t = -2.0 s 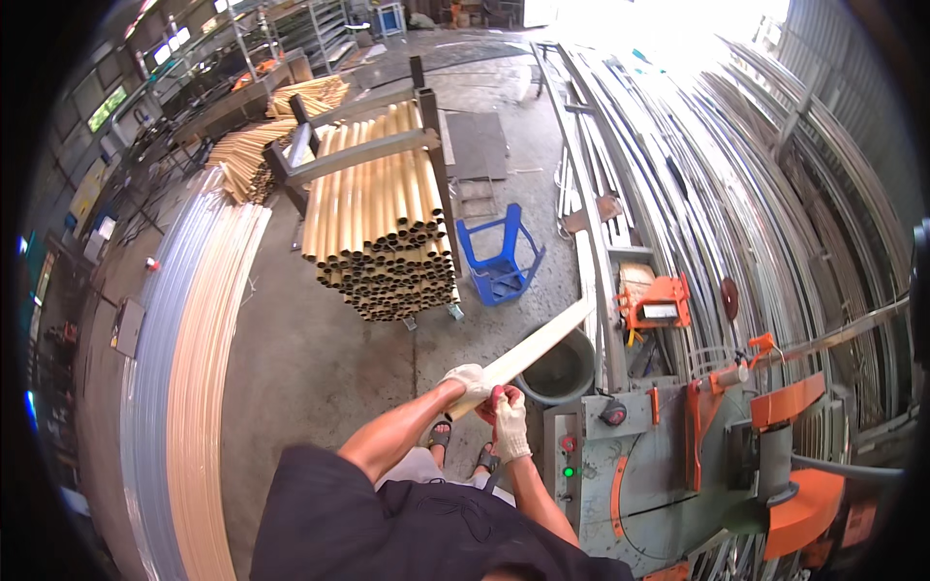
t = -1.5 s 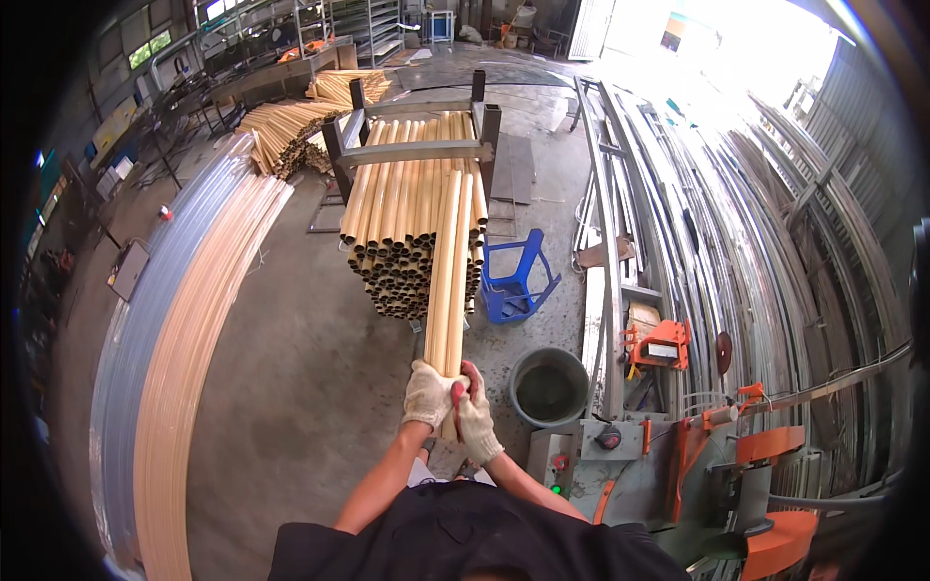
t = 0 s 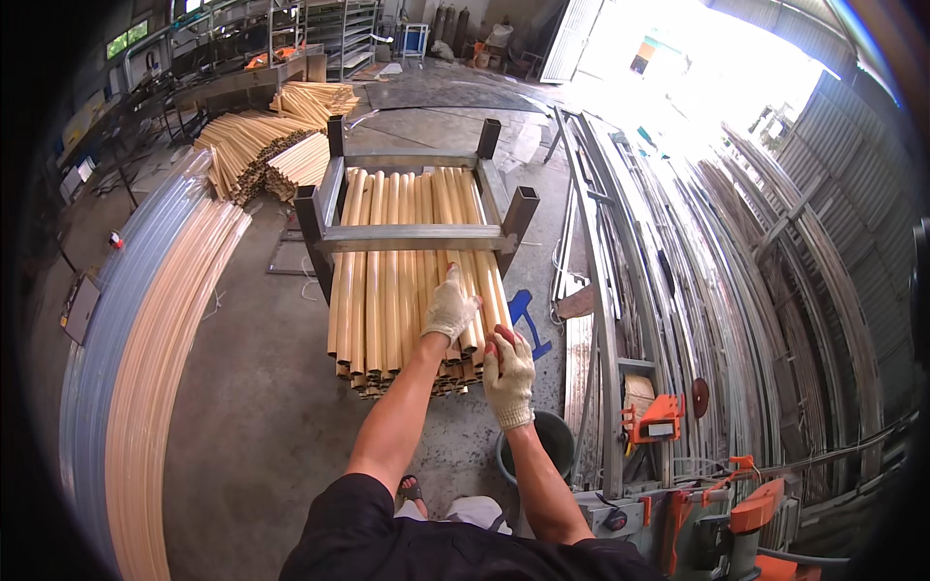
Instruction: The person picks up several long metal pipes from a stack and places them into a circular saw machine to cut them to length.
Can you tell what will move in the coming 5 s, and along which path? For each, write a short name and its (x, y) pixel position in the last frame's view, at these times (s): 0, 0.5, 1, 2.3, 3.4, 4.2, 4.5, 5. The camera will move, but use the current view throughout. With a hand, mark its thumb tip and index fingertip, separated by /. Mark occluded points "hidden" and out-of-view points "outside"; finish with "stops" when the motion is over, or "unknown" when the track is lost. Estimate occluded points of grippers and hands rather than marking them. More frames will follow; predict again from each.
bunch of short tan metal pipes: (472, 257) (481, 263) (478, 262) (482, 257) (421, 260) hidden hidden hidden
left hand: (478, 301)/(450, 267) (481, 306)/(447, 267) (472, 309)/(444, 268) (482, 314)/(449, 270) (419, 352)/(421, 316) (225, 461)/(231, 468) (220, 475)/(224, 483) (160, 319)/(162, 318)
right hand: (492, 347)/(496, 333) (488, 384)/(501, 348) (490, 372)/(503, 338) (515, 309)/(516, 298) (523, 304)/(533, 287) (276, 369)/(280, 369) (258, 293)/(262, 295) (260, 267)/(265, 271)

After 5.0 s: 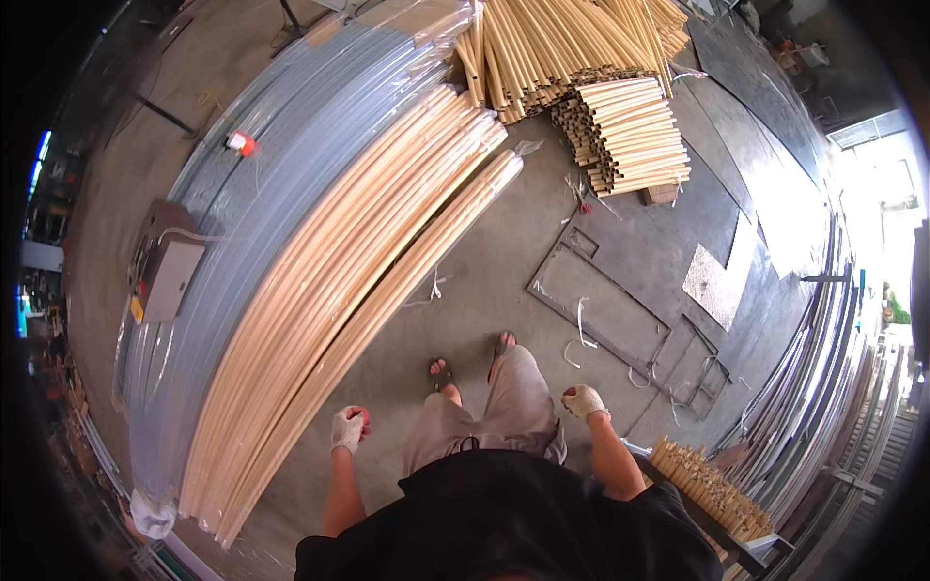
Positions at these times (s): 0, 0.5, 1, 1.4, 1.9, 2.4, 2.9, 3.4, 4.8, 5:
red-handled scissors: (584, 205) (584, 205) (583, 197) (527, 191) (526, 177) (530, 171) (522, 164) (482, 217) (467, 244) (427, 290)
left hand: (363, 415)/(367, 415) (422, 326)/(421, 329) (493, 238)/(494, 238) (528, 201)/(526, 206) (524, 189)/(527, 196) (514, 189)/(509, 197) (446, 290)/(442, 295) (425, 350)/(424, 352) (497, 476)/(503, 477) (508, 480)/(512, 479)
right hand: (564, 400)/(564, 398) (575, 247)/(577, 252) (583, 212)/(588, 211) (534, 208)/(531, 209) (528, 187)/(520, 197) (529, 181)/(524, 186) (520, 180)/(519, 187) (480, 235)/(479, 241) (471, 235)/(472, 236) (434, 279)/(433, 279)

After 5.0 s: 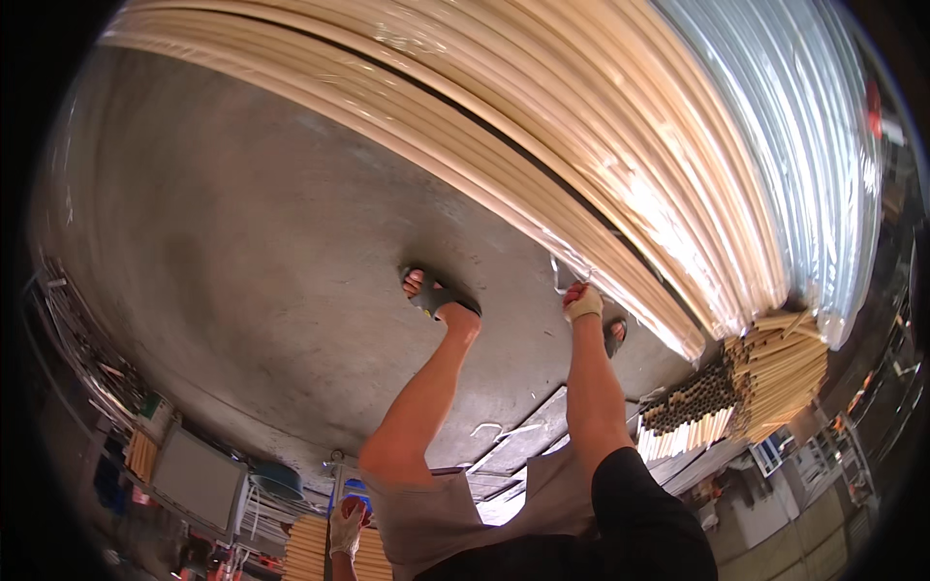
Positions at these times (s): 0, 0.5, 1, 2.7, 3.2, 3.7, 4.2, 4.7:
red-handled scissors: (578, 288) (474, 182) (316, 105) hidden hidden hidden hidden hidden
left hand: (360, 503)/(359, 499) (240, 462)/(242, 459) (181, 450)/(189, 455) unknown
right hand: (583, 278)/(585, 282) (497, 161)/(483, 179) (326, 89)/(314, 94) unknown

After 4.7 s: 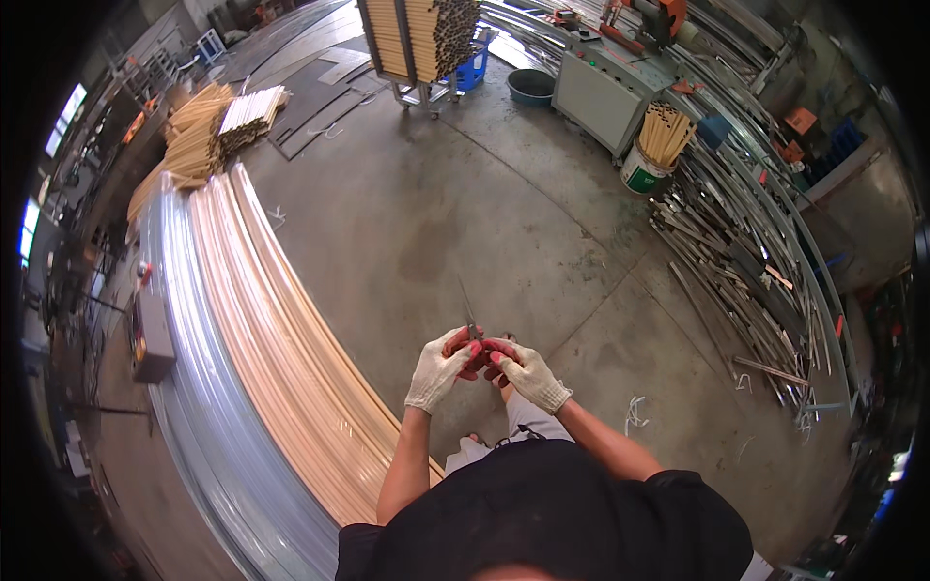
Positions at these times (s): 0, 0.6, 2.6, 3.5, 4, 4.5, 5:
red-handled scissors: (474, 327) (452, 172) (411, 81) hidden hidden hidden hidden
bunch of long tan metal pipes: (323, 327) (323, 327) (323, 327) (323, 327) (323, 327) (240, 205) (238, 204)
left hand: (474, 341)/(478, 332) (454, 173)/(459, 178) (361, 187)/(363, 190) (276, 189)/(280, 191) (239, 178)/(245, 178) (252, 200)/(256, 195) (234, 199)/(238, 199)
right hand: (495, 355)/(483, 344) (463, 178)/(460, 178) (402, 86)/(406, 88) (253, 118)/(256, 121) (243, 157)/(245, 160) (247, 175)/(247, 177) (241, 175)/(242, 175)

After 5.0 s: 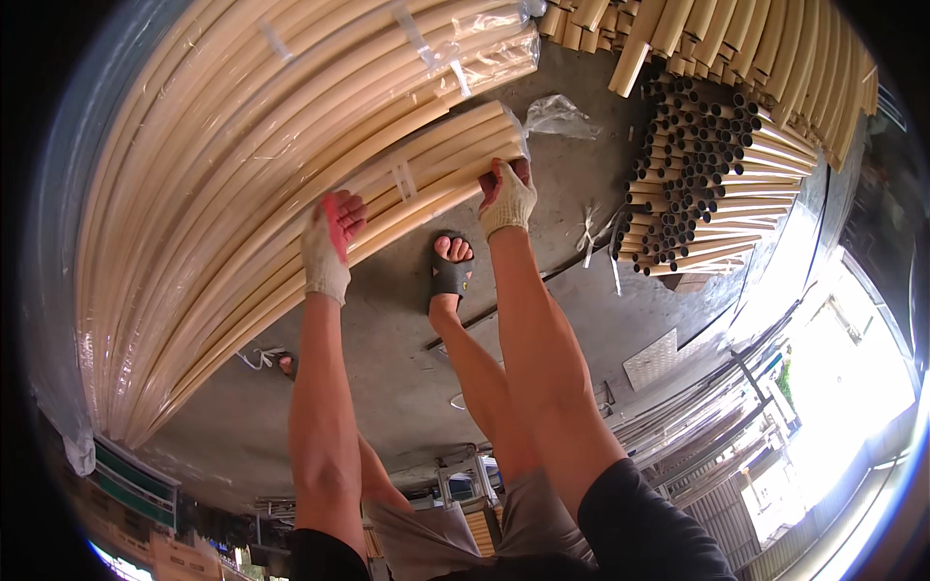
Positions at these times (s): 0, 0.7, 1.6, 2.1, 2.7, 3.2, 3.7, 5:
bunch of long tan metal pipes: (262, 322) (262, 316) (248, 337) (248, 335) (252, 332) (236, 360) (201, 507) outside
left hand: (336, 198)/(346, 197) (402, 236)/(391, 194) (401, 239)/(392, 200) (398, 234)/(392, 200) (381, 231)/(378, 205) (351, 178)/(350, 159) (463, 448)/(434, 389) outside
right hand: (493, 161)/(507, 144) (512, 155)/(512, 143) (515, 159)/(518, 147) (522, 159)/(524, 150) (528, 166)/(539, 149) (542, 177)/(542, 162) (686, 363)/(658, 321) (287, 580)/(296, 568)

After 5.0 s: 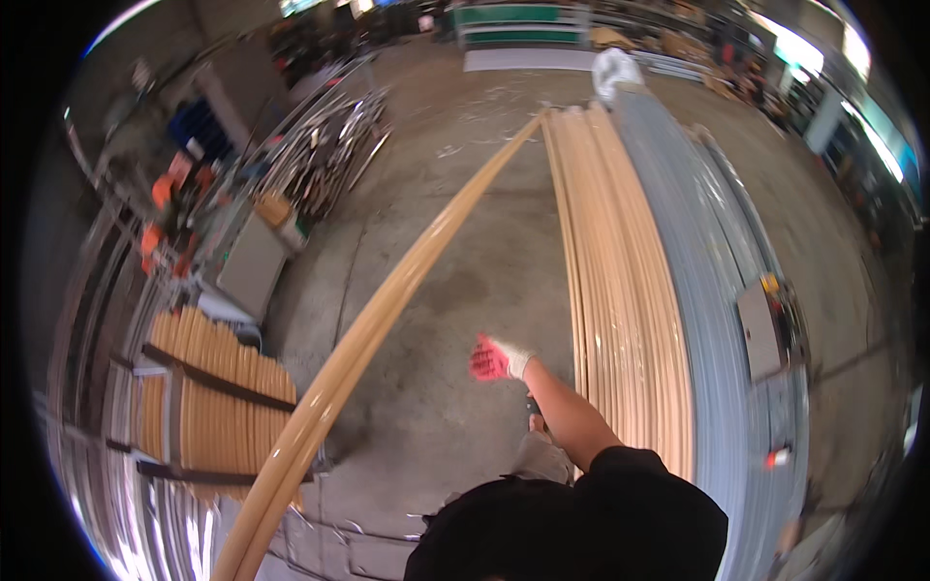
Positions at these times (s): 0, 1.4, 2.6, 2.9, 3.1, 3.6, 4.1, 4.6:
bunch of long tan metal pipes: (414, 269) (393, 177) (317, 128) (319, 118) (292, 120) (256, 164) (248, 195) (249, 195)
left hand: (148, 534)/(137, 530) (250, 477)/(263, 484) (288, 174)/(293, 183) (254, 189)/(257, 202) (219, 212)/(219, 230) (193, 251)/(197, 255) (199, 272)/(202, 274) (203, 266)/(206, 276)
right hand: (480, 331)/(472, 351) (391, 201)/(396, 208) (316, 140)/(318, 143) (317, 129)/(319, 133) (299, 121)/(297, 130) (286, 131)/(286, 140) (281, 150)/(283, 155) (281, 151)/(283, 156)

